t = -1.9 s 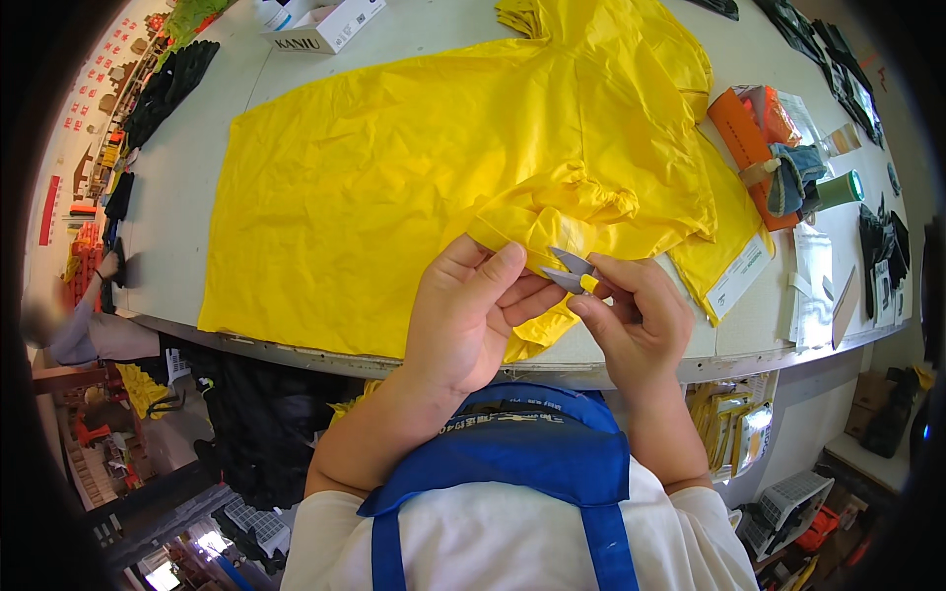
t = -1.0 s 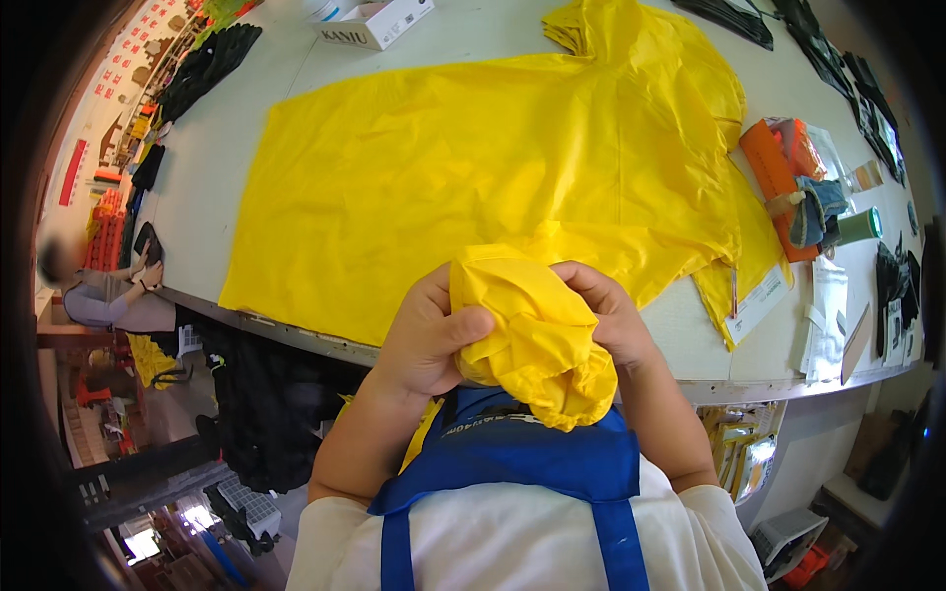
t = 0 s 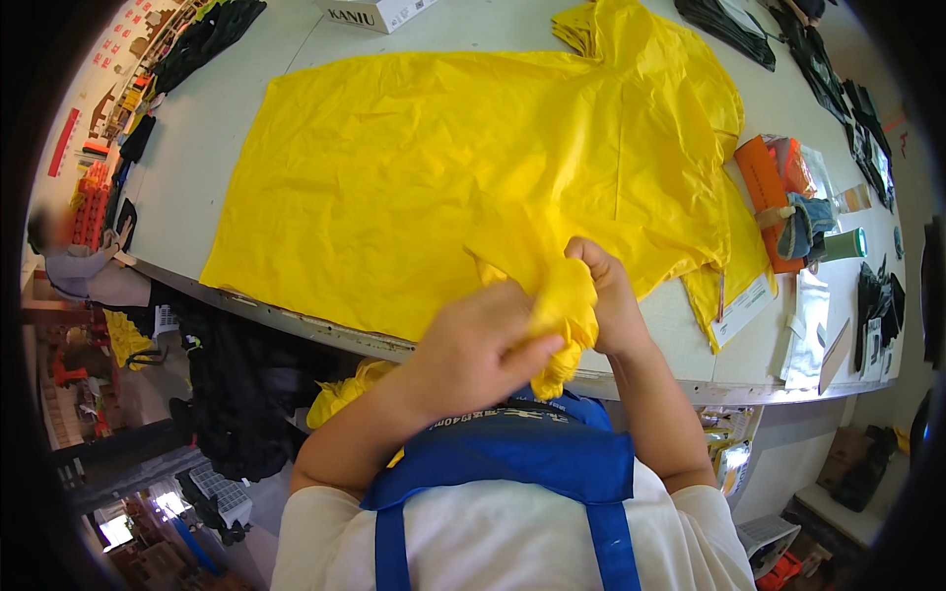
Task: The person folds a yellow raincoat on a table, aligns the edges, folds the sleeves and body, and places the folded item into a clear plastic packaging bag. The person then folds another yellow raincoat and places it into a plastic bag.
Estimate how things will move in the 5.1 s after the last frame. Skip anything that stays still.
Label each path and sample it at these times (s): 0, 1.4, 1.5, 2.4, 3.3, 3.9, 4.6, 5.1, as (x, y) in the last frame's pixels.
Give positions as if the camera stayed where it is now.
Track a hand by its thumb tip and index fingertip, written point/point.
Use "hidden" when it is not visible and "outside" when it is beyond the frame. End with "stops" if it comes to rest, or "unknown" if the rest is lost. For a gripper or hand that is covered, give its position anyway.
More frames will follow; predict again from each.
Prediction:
yellow raincoat: (473, 185) (425, 198) (408, 196) (415, 209) (390, 220) (454, 192) (450, 222) (454, 226)
left hand: (550, 348)/(571, 301) (310, 230)/(308, 231) (325, 251)/(323, 253) (327, 266)/(317, 248) (219, 296)/(220, 287) (421, 247)/(422, 210) (383, 228)/(382, 203) (388, 237)/(386, 228)
right hand: (543, 291)/(553, 275) (561, 342)/(535, 318) (565, 297)/(559, 266) (613, 248)/(642, 230) (635, 348)/(635, 326) (667, 203)/(678, 193) (704, 302)/(711, 301) (669, 284)/(673, 289)

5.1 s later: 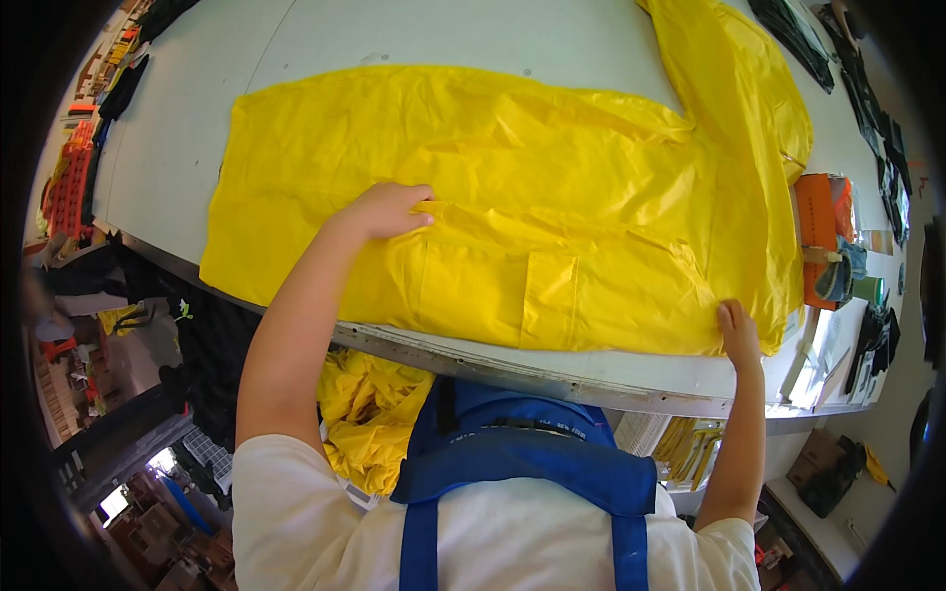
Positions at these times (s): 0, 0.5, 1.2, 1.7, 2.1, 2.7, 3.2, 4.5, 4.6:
yellow raincoat: (510, 214) (449, 224) (531, 205) (590, 219) (565, 151) (583, 215) (545, 191) (664, 233) (658, 227)
left hand: (428, 222)/(423, 208) (334, 253)/(316, 234) (431, 152)/(424, 121) (652, 170)/(658, 140) (671, 180)/(677, 148) (629, 113)/(620, 114) (415, 94)/(390, 77) (631, 277)/(656, 269) (634, 280)/(660, 274)
right hand: (721, 306)/(722, 309) (684, 261)/(685, 249) (678, 241)/(688, 231) (753, 38)/(743, 40) (633, 119)/(613, 88) (754, 240)/(753, 233) (683, 205)/(690, 170) (747, 340)/(761, 334) (744, 341)/(759, 333)

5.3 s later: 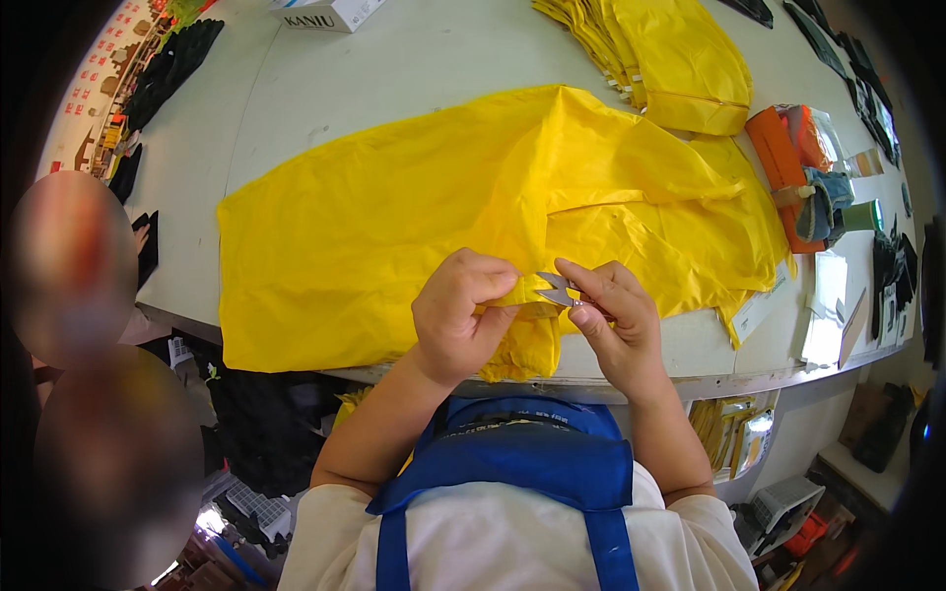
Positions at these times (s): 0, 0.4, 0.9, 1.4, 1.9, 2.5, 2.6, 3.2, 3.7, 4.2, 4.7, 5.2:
yellow raincoat: (495, 222) (469, 222) (449, 237) (439, 237) (428, 239) (444, 224) (440, 230) (442, 233) (416, 237) (416, 234) (416, 240) (432, 282)
thread snips: (569, 293) (566, 287) (633, 214) (624, 196) (786, 301) (763, 317) stops
left hand: (517, 290)/(504, 282) (522, 283)/(513, 278) (509, 295)/(521, 283) (505, 296)/(496, 286) (407, 239)/(443, 212) (473, 292)/(495, 261) (496, 320)/(525, 301) (350, 215)/(347, 194) (324, 189)/(321, 185) (341, 160)/(336, 148) (288, 183)/(296, 169) (328, 347)/(319, 329)
right hand: (565, 312)/(563, 273) (546, 301)/(553, 271) (616, 226)/(587, 223) (614, 209)/(595, 198) (777, 303)/(778, 309) (519, 272)/(520, 232) (531, 230)/(540, 214) (605, 164)/(610, 136) (584, 106)/(593, 105) (585, 102)/(595, 103) (605, 107)/(611, 87) (668, 298)/(661, 292)

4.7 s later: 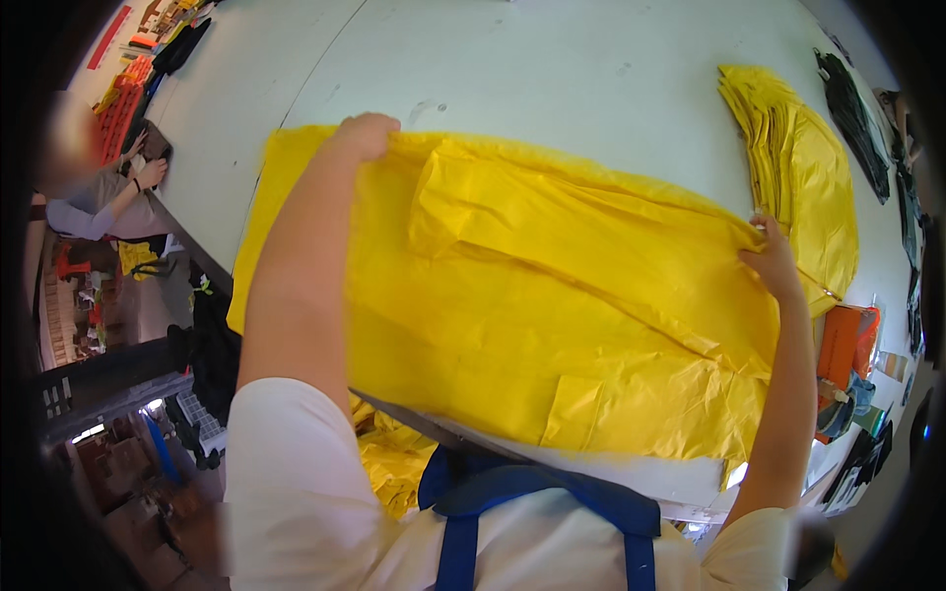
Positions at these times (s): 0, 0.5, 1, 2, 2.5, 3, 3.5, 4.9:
yellow raincoat: (510, 295) (515, 358) (594, 373) (545, 349) (464, 324) (462, 369) (651, 349) (680, 384)
left hand: (378, 146)/(393, 133) (364, 365)/(362, 345) (453, 391)/(471, 351) (460, 391)/(482, 347) (309, 304)/(306, 304) (170, 339)/(165, 272) (681, 412)/(697, 396) (721, 399)/(755, 381)
right hand: (744, 251)/(758, 233) (701, 448)/(700, 444) (776, 386)/(778, 374) (630, 429)/(653, 381) (531, 421)/(557, 373) (489, 412)/(519, 370) (442, 449)/(445, 418) (750, 480)/(748, 481)

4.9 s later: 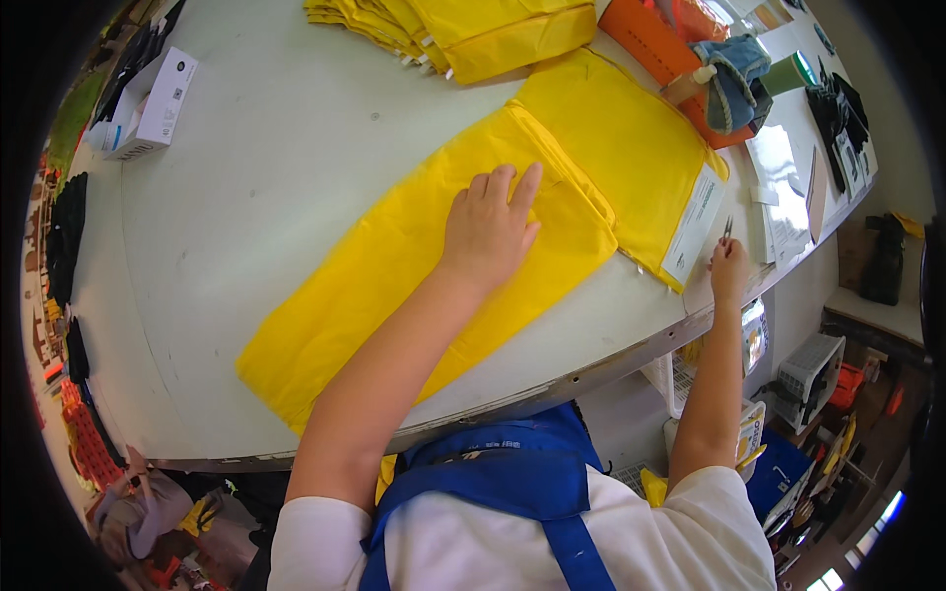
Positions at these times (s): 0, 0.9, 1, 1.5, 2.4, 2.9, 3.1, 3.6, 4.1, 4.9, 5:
yellow raincoat: (429, 266) (463, 259) (469, 260) (472, 260) (476, 253) (433, 277) (411, 286) (371, 306) (358, 319) (479, 209) (469, 218)
thread snips: (727, 236) (569, 240) (549, 246) (566, 230) (642, 171) (649, 175) stops
left hand: (526, 223)/(534, 171) (515, 191)/(521, 186) (510, 192)/(516, 187) (510, 190)/(518, 183) (500, 202)/(506, 148) (346, 442)/(297, 428) (317, 441)/(290, 424) (299, 353)/(276, 325) (294, 394)/(275, 389) (483, 328)/(451, 263) (439, 348)/(419, 301)
right hand: (718, 244)/(720, 246) (567, 256)/(569, 243) (551, 262)/(553, 246) (557, 241)/(566, 217) (643, 182)/(651, 168) (553, 169)/(569, 171) (563, 156)/(577, 156) (488, 185)/(480, 135) (419, 222)/(435, 150) (416, 249)/(412, 228) (401, 260)/(405, 233)

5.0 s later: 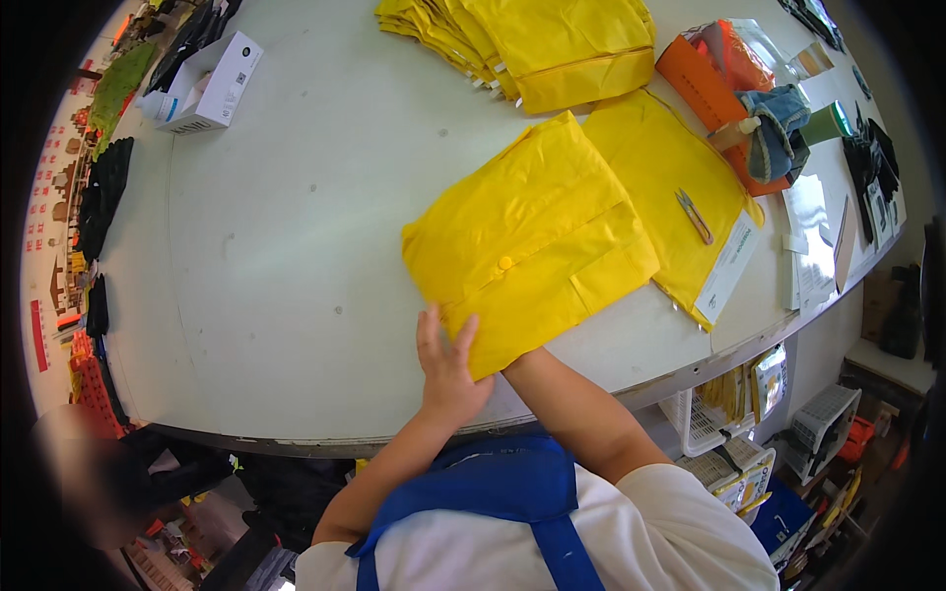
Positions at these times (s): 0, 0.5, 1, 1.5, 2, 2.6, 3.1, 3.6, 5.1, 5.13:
yellow raincoat: (529, 239) (461, 312) (465, 330) (457, 353) (573, 346) (778, 324) (738, 312) (623, 328) (531, 348) (531, 347)
thread snips: (695, 216) (695, 216) (695, 216) (695, 216) (695, 216) (695, 216) (504, 281) (466, 243) stops
yellow pouch with white label: (684, 211) (684, 211) (684, 211) (684, 211) (684, 211) (662, 210) (529, 327) (426, 328) (395, 276) (397, 275)
left hand: (484, 358)/(475, 311) (381, 344)/(377, 306) (464, 374)/(450, 349) (477, 379)/(472, 362) (540, 371)/(552, 351) (641, 292)/(650, 285) (462, 307)/(475, 296) (432, 414)/(413, 389) (407, 354)/(410, 326) (411, 351)/(416, 322)
right hand: (457, 271)/(462, 246) (495, 266)/(489, 208) (510, 308)/(518, 280) (499, 382)/(506, 328) (584, 392)/(614, 341) (776, 352)/(771, 323) (744, 339)/(730, 302) (643, 367)/(644, 299) (574, 360)/(555, 319) (574, 359)/(556, 317)

